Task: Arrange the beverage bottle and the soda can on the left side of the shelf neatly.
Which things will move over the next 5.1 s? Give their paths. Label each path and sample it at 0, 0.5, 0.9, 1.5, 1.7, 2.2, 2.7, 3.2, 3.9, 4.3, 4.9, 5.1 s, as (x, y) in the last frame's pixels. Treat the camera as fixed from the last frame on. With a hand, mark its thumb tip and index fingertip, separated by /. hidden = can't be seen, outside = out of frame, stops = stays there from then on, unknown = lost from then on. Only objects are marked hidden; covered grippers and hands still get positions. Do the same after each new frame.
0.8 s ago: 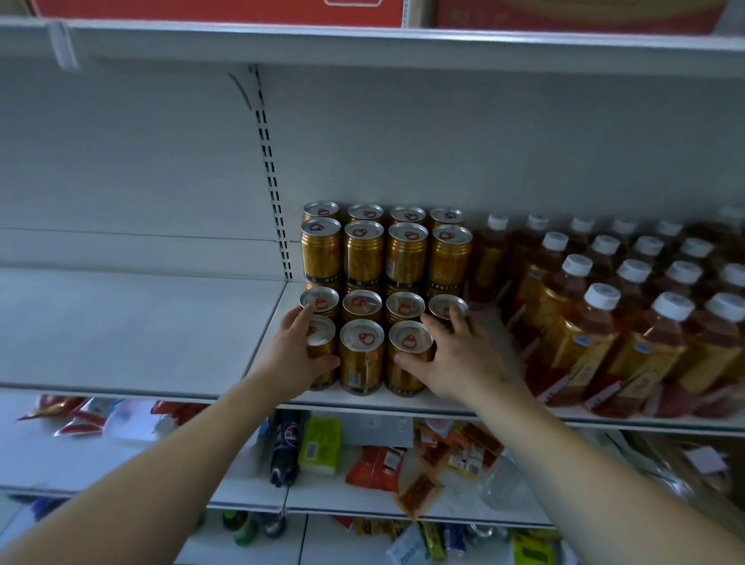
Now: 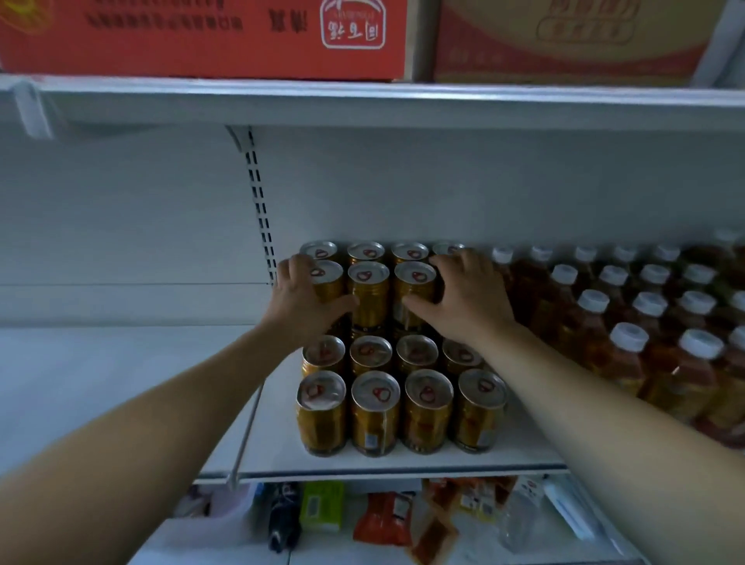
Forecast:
small iced tea bottle: (610, 373) (610, 373) (610, 373) (610, 373) (610, 373) (610, 373) (610, 373) (610, 373) (610, 373) (613, 393) (618, 393) (608, 393)
left hand: (355, 302)/(313, 259) (358, 284)/(351, 252) (349, 286)/(335, 254) (371, 288)/(340, 259) (369, 284)/(329, 237) (351, 298)/(295, 240) (381, 425)/(364, 341) (393, 403)/(372, 331) (667, 397)/(607, 307) (681, 396)/(602, 323) (681, 401)/(601, 325) (681, 406)/(592, 336)
right hand: (403, 297)/(431, 254) (396, 286)/(413, 245) (396, 294)/(411, 247) (391, 292)/(412, 246) (393, 293)/(412, 245) (393, 314)/(411, 251) (408, 424)/(413, 348) (415, 404)/(424, 329) (676, 354)/(674, 302) (723, 379)/(683, 296) (726, 388)/(686, 297) outside/(694, 299)

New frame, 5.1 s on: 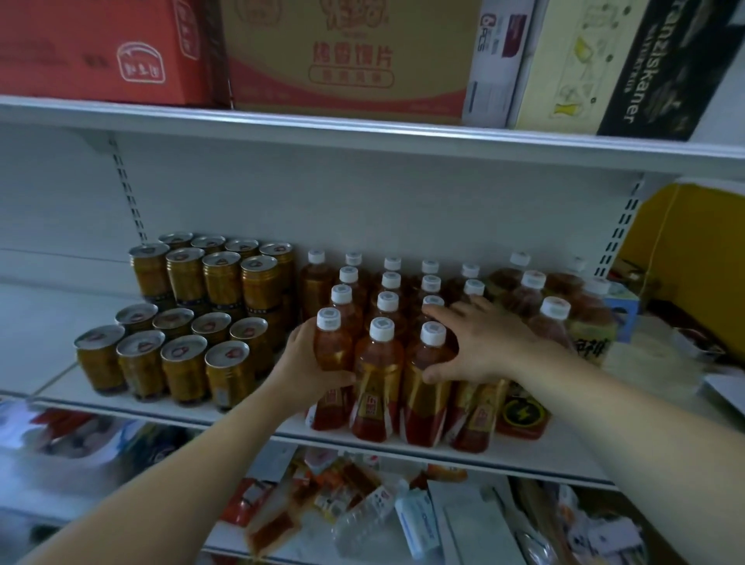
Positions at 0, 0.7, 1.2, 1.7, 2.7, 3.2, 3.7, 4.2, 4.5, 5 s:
large energy drink bottle: (588, 332) (588, 332) (588, 332) (588, 332) (588, 332) (588, 332) (596, 342) (610, 343) (612, 342) (601, 359)
left hand: (361, 382)/(332, 322) (350, 267)/(351, 276) (366, 267)/(354, 251) (349, 267)/(354, 268) (358, 341)/(319, 283) (480, 333)/(457, 280) (570, 374)/(543, 285) (563, 374)/(530, 311) (547, 361)/(517, 305) (411, 328)/(381, 293)
right hand: (417, 376)/(425, 300) (398, 286)/(424, 265) (393, 283)/(423, 259) (399, 295)/(417, 272) (420, 354)/(431, 294) (532, 294)/(544, 271) (561, 325)/(567, 279) (564, 327)/(581, 259) (558, 314)/(568, 275) (488, 280)/(503, 251)

